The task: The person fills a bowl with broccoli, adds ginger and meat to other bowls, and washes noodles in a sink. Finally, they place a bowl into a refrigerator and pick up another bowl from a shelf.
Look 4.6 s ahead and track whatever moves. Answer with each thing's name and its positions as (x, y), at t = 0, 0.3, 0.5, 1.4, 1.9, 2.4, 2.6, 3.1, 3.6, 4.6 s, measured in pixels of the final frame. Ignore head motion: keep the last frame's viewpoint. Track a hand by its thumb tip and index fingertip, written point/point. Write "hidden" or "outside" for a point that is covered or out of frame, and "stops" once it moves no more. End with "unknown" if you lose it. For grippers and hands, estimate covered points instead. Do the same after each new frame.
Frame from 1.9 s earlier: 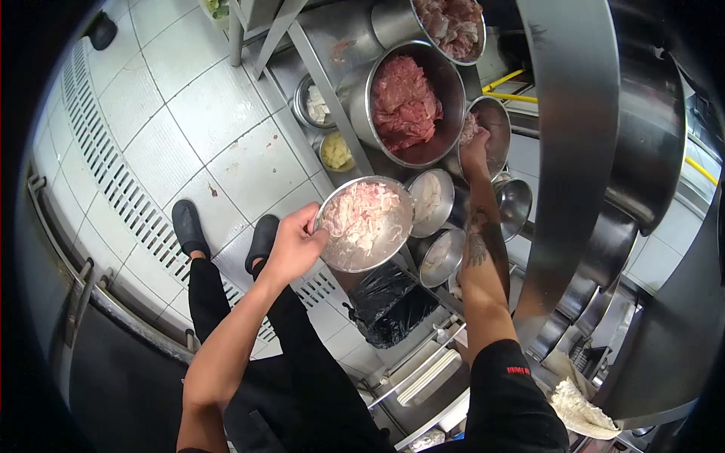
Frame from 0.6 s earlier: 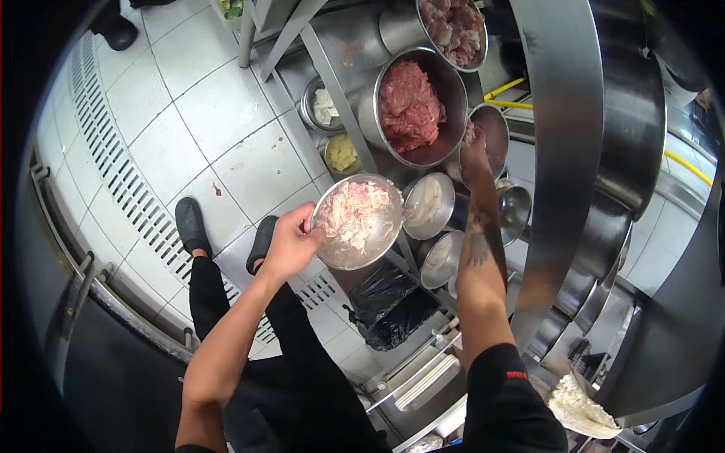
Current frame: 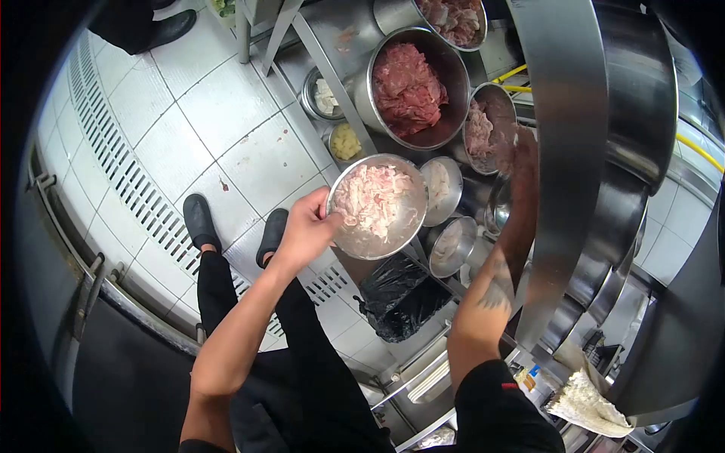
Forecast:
small steel mixing bowl: (377, 207) (384, 212) (376, 220) (345, 258) (363, 234) (359, 233) (359, 240) (347, 233) (357, 219) hidden
raw pale meat pieces: (512, 147) (373, 235) (364, 234) (340, 257) (359, 231) (356, 230) (355, 236) (342, 230) (354, 215) hidden
left hand: (342, 212)/(326, 216) (347, 223)/(332, 228) (340, 227)/(327, 231) (310, 261)/(305, 262) (327, 234)/(324, 236) (325, 237)/(314, 237) (322, 242)/(314, 243) (311, 237)/(314, 235) (321, 226)/(317, 228) unknown
right hand: (521, 138)/(520, 123) (410, 212)/(410, 191) (401, 238)/(403, 215) (437, 209)/(437, 193) (428, 236)/(431, 222) (466, 95)/(470, 91) (466, 96)/(472, 93) (491, 109)/(486, 103) (506, 199)/(506, 181) unknown

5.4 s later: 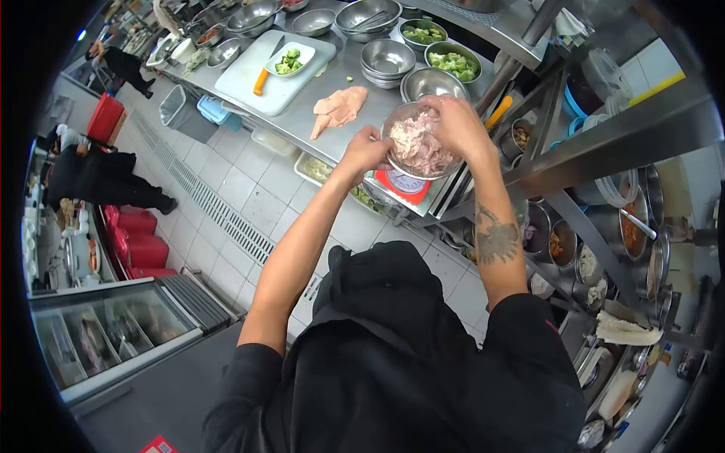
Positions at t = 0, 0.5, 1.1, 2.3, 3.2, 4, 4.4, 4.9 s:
small steel mixing bowl: (420, 142) (422, 141) (421, 139) (273, 226) (341, 200) (327, 222) (317, 239) (318, 236)
raw pale meat pieces: (417, 143) (418, 142) (418, 141) (282, 235) (399, 195) (381, 180) (376, 179) (362, 168)
left hand: (393, 141)/(382, 139) (390, 134)/(381, 132) (390, 139)/(386, 134) (257, 238)/(259, 215) (328, 201)/(338, 186) (314, 226)/(318, 213) (305, 243)/(309, 228) (307, 241)/(310, 226)
right hand: (439, 122)/(425, 100) (449, 124)/(439, 102) (430, 121)/(429, 103) (272, 239)/(274, 231) (399, 185)/(406, 182) (379, 169)/(391, 160) (367, 176)/(376, 158) (357, 172)/(367, 158)

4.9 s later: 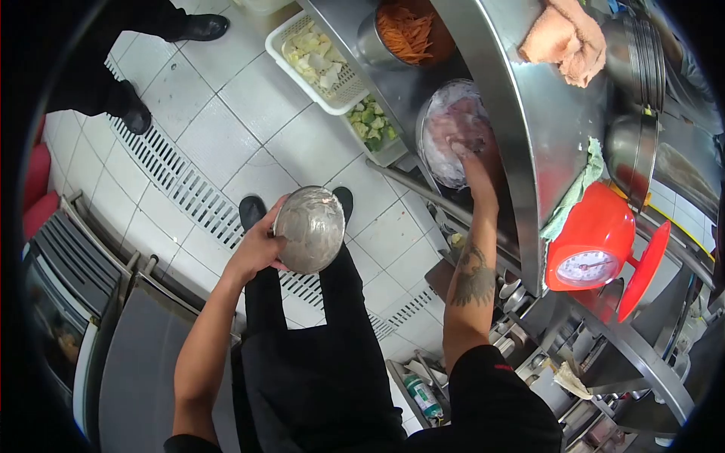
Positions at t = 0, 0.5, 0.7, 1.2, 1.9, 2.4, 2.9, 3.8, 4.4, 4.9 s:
small steel mixing bowl: (308, 230) (305, 235) (304, 232) (301, 232) (288, 229) (288, 234) (301, 233) (297, 230) (293, 238) (291, 236)
raw pale meat pieces: (457, 129) (448, 130) (454, 127) (448, 119) (448, 118) (458, 115) (454, 112) (456, 109) (451, 116) (460, 109)
left hand: (284, 242)/(287, 195) (281, 247)/(282, 201) (280, 248)/(281, 201) (275, 245)/(279, 200) (266, 246)/(267, 200) (265, 250)/(265, 205) (274, 248)/(278, 203) (272, 248)/(275, 203) (270, 257)/(272, 212) (269, 253)/(269, 209)
right hand: (450, 136)/(470, 115) (445, 113)/(473, 95) (458, 135)/(487, 110) (441, 111)/(463, 91) (436, 93)/(460, 90) (458, 107)/(478, 83) (454, 100)/(479, 88) (452, 89)/(482, 83) (441, 95)/(467, 78) (475, 89)/(496, 79)

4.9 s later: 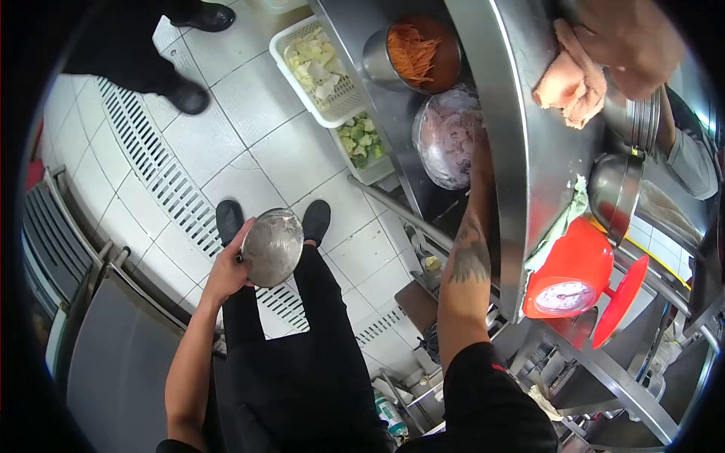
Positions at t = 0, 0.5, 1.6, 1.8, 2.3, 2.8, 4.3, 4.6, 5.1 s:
small steel mixing bowl: (272, 247) (276, 243) (304, 229) (306, 229) (311, 207) (331, 175) (371, 167) (363, 166) (366, 158)
raw pale meat pieces: (453, 136) (444, 129) (451, 120) (463, 114) (446, 125) (455, 128) (373, 165) (364, 165) (364, 157)
left hand: (247, 262)/(252, 216) (252, 258)/(261, 214) (276, 245)/(282, 198) (282, 247)/(286, 200) (286, 226)/(286, 180) (300, 194)/(307, 143) (336, 172)/(349, 126) (330, 171)/(340, 126) (333, 165)/(339, 120)
right hand: (471, 118)/(492, 111) (432, 119)/(454, 107) (445, 118)/(468, 106) (460, 131)/(484, 117) (441, 115)/(461, 101) (449, 128)/(473, 110) (454, 115)/(471, 105) (443, 101)/(459, 94) (401, 149)/(410, 135)

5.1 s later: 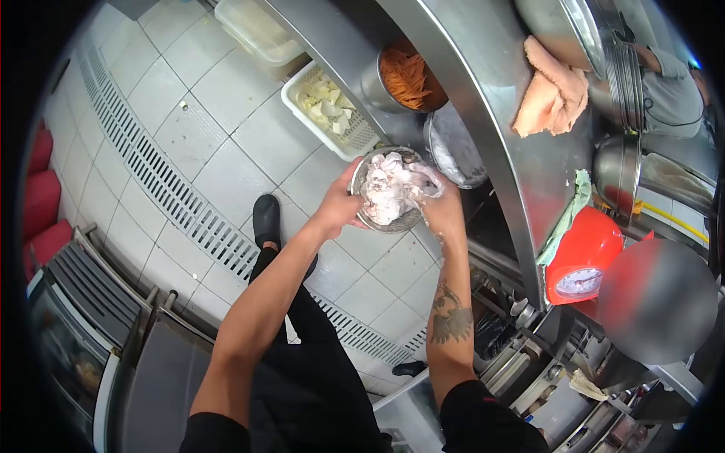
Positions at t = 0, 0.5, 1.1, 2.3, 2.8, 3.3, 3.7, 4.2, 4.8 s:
small steel mixing bowl: (391, 189) (379, 186) (459, 309) (599, 207) (602, 210) (606, 209) (602, 207) (613, 208) (610, 208)
raw pale meat pieces: (389, 188) (378, 185) (455, 306) (598, 197) (602, 198) (606, 196) (601, 195) (612, 199) (609, 196)
left hand: (364, 201)/(361, 158) (354, 198)/(351, 157) (421, 341)/(412, 245) unknown
right hand: (419, 178)/(424, 164) (445, 131)/(454, 119) (471, 314)/(512, 269) (587, 205)/(613, 180) (594, 208)/(619, 186) (599, 211)/(622, 181) (592, 212)/(614, 183) (600, 231)/(623, 172) (608, 202)/(622, 172)

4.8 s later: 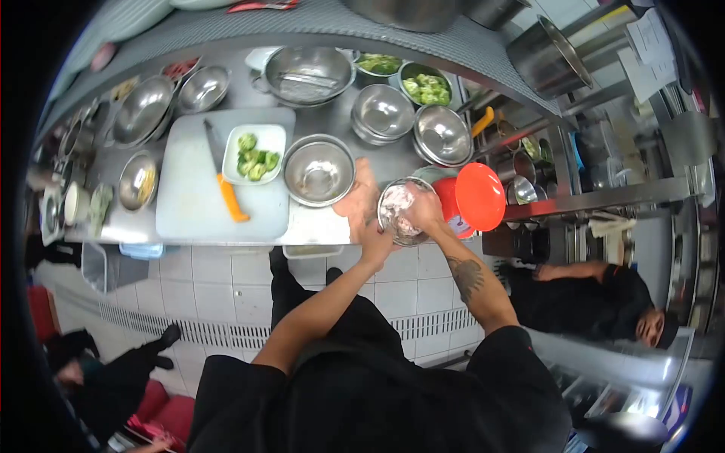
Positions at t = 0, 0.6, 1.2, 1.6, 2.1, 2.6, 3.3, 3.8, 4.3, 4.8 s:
small steel mixing bowl: (407, 211) (238, 275) (98, 260) (113, 229) (112, 221) (112, 220) (108, 222) (110, 214) (106, 219) (112, 211)
raw pale meat pieces: (401, 208) (232, 279) (97, 261) (109, 229) (112, 218) (105, 216) (107, 220) (102, 215) (105, 218) (96, 212)
left hand: (394, 224)/(394, 222) (219, 294)/(228, 294) (97, 277)/(98, 269) (104, 242)/(108, 233) (102, 230)/(108, 221) (103, 224)/(107, 216) (98, 232)/(103, 222) (101, 220)/(105, 211) (97, 222)/(103, 213) (103, 212)/(106, 211)
right hand: (405, 208)/(404, 183) (258, 293)/(212, 276) (100, 262)/(90, 244) (116, 238)/(102, 221) (111, 225)/(108, 215) (106, 222)/(107, 198) (107, 225)/(102, 215) (98, 213)/(100, 194) (106, 226)/(102, 209) (92, 218)/(97, 193)

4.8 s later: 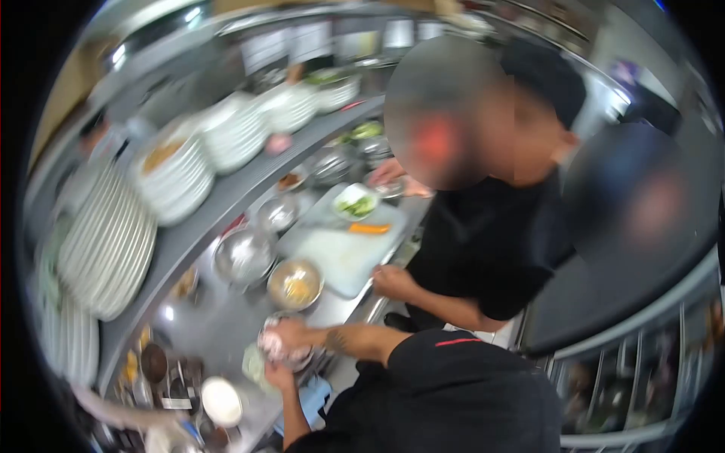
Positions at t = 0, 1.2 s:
right hand: (279, 353)/(266, 328) (290, 341)/(264, 339)

